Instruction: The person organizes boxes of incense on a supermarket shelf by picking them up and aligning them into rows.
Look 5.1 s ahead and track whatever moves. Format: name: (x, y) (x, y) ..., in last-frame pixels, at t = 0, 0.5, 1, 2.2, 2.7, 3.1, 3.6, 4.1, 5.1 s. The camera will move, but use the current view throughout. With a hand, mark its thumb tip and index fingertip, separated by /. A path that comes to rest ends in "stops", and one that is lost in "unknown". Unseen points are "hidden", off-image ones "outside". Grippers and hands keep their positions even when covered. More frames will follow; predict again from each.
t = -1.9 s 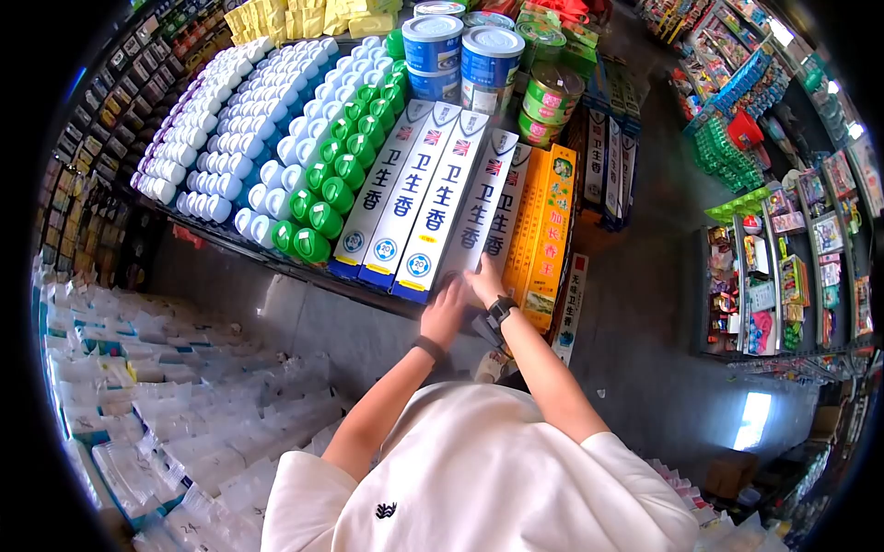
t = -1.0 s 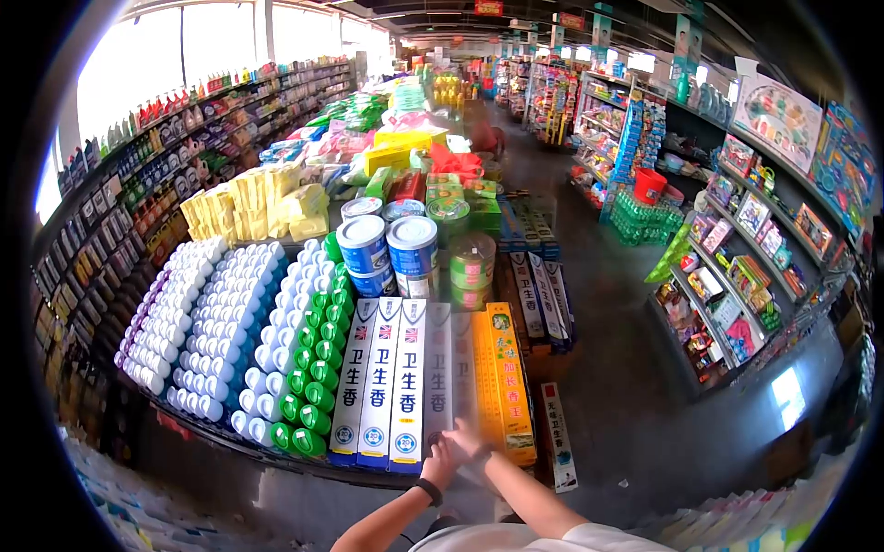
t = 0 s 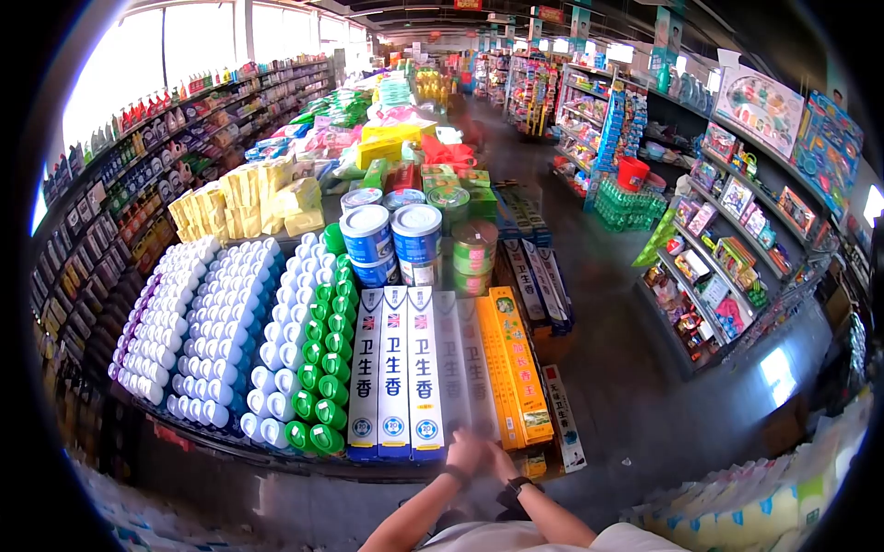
left hand: (472, 444)/(467, 427) (474, 443)/(469, 427) (481, 449)/(463, 428) (478, 437)/(468, 431) (482, 432)/(469, 430) (487, 427)/(472, 428) (537, 405)/(506, 396) (534, 409)/(512, 396) (535, 409)/(516, 382)
right hand: (478, 451)/(475, 443) (480, 456)/(477, 445) (553, 473)/(545, 469) (612, 435)/(604, 436) (587, 414)/(579, 415) (570, 411)/(564, 396) (559, 411)/(554, 387) (550, 415)/(539, 400) (559, 404)/(550, 389)

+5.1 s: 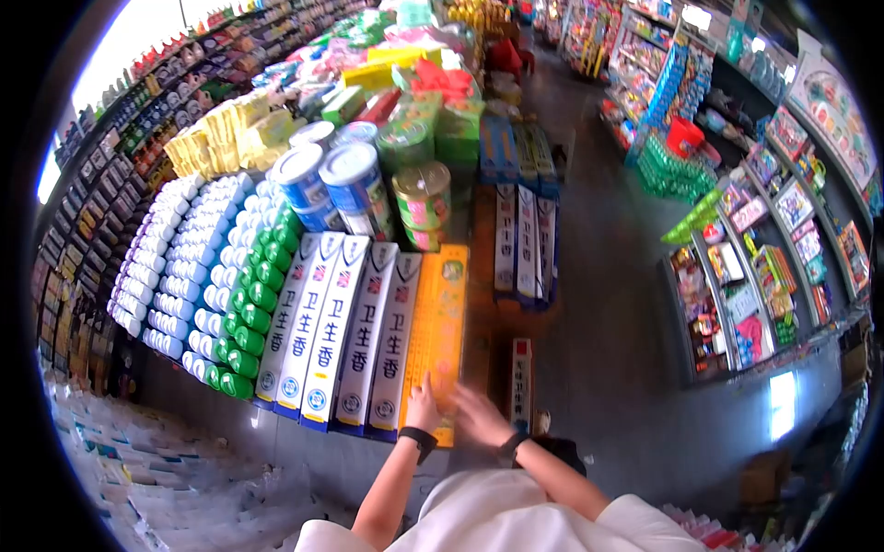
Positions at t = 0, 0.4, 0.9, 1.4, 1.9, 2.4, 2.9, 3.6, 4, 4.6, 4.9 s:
long white and blue incense box: (526, 241) (526, 241) (526, 241) (525, 245) (529, 284) (554, 295) (516, 342) (506, 400) (470, 391) (399, 352) (420, 351)
left hand: (441, 409)/(424, 373) (474, 366)/(462, 343) (531, 295)/(512, 292) (516, 298)/(511, 299) (516, 359)/(510, 358) (507, 405)/(495, 380) (506, 418)/(501, 404) (478, 473)/(473, 458) (439, 469)/(434, 453) (360, 408)/(362, 397) (386, 445)/(363, 401)
right hand: (460, 417)/(452, 397) (527, 362)/(529, 345) (542, 307)/(533, 307) (544, 304)/(536, 304) (536, 345)/(534, 341) (530, 414)/(536, 397) (530, 457)/(527, 440) (584, 365)/(588, 328) (508, 357)/(513, 319) (385, 425)/(389, 402) (400, 414)/(410, 396)

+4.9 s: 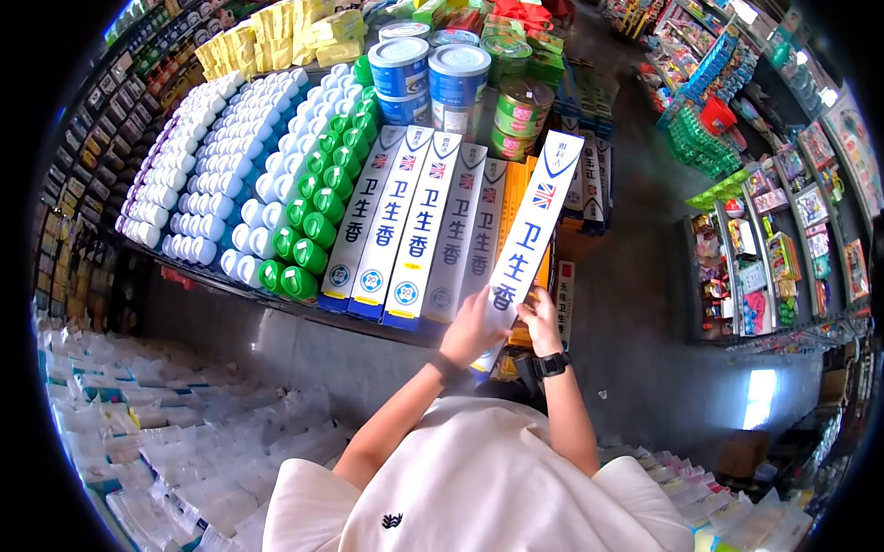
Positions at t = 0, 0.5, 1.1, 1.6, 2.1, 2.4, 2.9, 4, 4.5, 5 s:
long white and blue incense box: (526, 246) (486, 234) (488, 235) (465, 229) (460, 224) (460, 220) (458, 225) (446, 225) stops
left hand: (506, 335)/(486, 287) (482, 306)/(476, 277) (477, 306)/(462, 273) (450, 339)/(459, 292) (442, 318)/(449, 289) (439, 316)/(448, 288) (439, 323)/(449, 284) (582, 394)/(588, 361) (603, 351)/(599, 337) (604, 284)/(598, 275)
right hand: (516, 304)/(524, 287) (512, 298)/(502, 288) (496, 297)/(493, 289) (466, 283)/(477, 268) (452, 286)/(456, 268) (449, 286)/(454, 269) (462, 278)/(474, 270) (616, 374)/(609, 370) (616, 340)/(610, 337) (611, 283)/(607, 283)

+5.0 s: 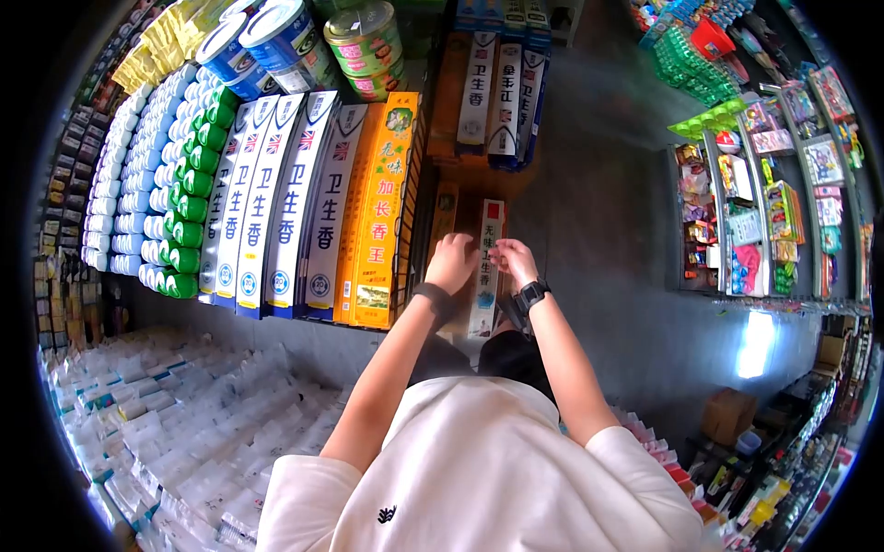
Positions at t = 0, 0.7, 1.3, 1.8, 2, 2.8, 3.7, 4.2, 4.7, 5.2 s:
long white and blue incense box: (477, 88) (480, 85) (488, 100) (502, 146) (475, 186) (484, 282) (316, 259) (318, 272) (314, 241) (303, 234)
left hand: (474, 251)/(468, 238) (478, 138)/(459, 141) (490, 163)/(471, 162) (500, 265)/(464, 236) (473, 329)/(432, 291) (434, 407)/(422, 381) (295, 366)/(306, 355) (266, 352)/(282, 340) (298, 336)/(302, 327) (270, 334)/(253, 312)
right hand: (502, 244)/(497, 243) (482, 147)/(482, 139) (504, 161)/(504, 151) (503, 266)/(509, 243) (466, 336)/(468, 310) (466, 383)/(466, 359) (312, 348)/(311, 322) (307, 326)/(317, 306) (313, 312)/(318, 296) (309, 285)/(313, 272)

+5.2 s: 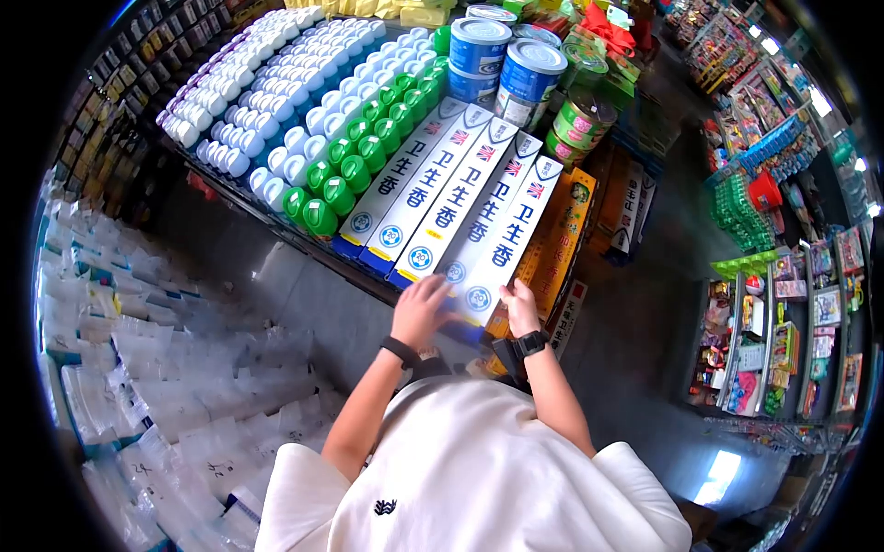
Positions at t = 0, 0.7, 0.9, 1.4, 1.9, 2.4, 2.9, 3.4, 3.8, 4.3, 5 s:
long white and blue incense box: (508, 243) (495, 218) (488, 215) stops
left hand: (453, 314)/(448, 286) (412, 299)/(431, 258) (413, 297)/(431, 257) (419, 304)/(436, 259) (423, 300)/(442, 266) (424, 299)/(441, 265) (419, 303)/(439, 268) (422, 304)/(440, 267) (425, 301)/(440, 266) (415, 297)/(441, 267) (392, 308)/(393, 284)
right hand: (498, 287)/(498, 278) (477, 268)/(496, 248) (472, 263)/(491, 243) (473, 262)/(491, 242) (473, 260)/(490, 242) (473, 259)/(476, 259) (473, 260)/(472, 264) (475, 259)/(483, 260) (475, 260)/(479, 260) (476, 261)/(475, 264) (484, 279)/(486, 277)

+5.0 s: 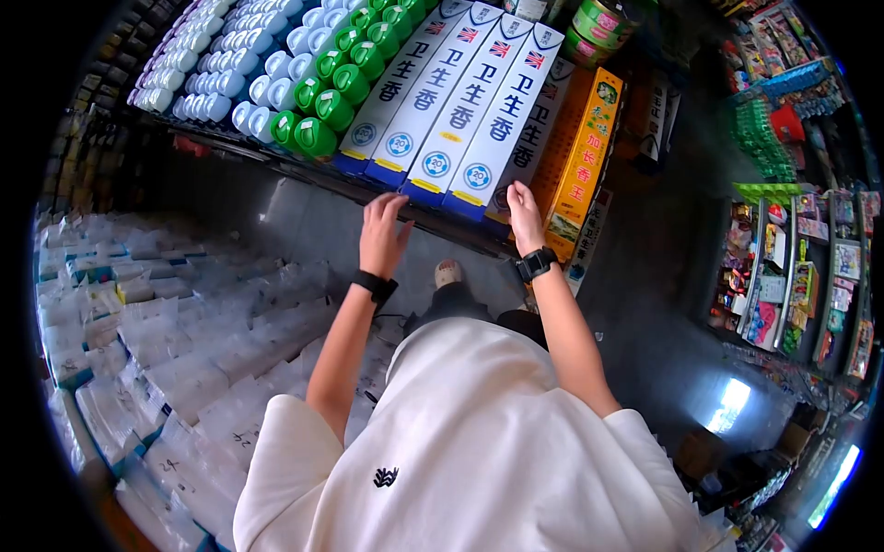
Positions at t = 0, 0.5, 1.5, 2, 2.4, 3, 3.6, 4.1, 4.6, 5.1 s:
left hand: (408, 225)/(407, 197) (469, 260)/(463, 251) (403, 182)/(417, 181) (398, 183)/(420, 176) (378, 196)/(397, 191) (380, 184)/(379, 188) (401, 169)/(386, 177) (383, 170)/(387, 168) (381, 165)/(378, 168) (378, 158)/(377, 167)
right hand: (511, 184)/(512, 182) (600, 274)/(590, 270) (505, 192)/(506, 176) (485, 187)/(493, 174) (488, 186)/(492, 170) (503, 152)/(508, 131) (502, 40)/(512, 27) (470, 8)/(488, 6) (460, 10)/(490, 15) (462, 10)/(491, 14)

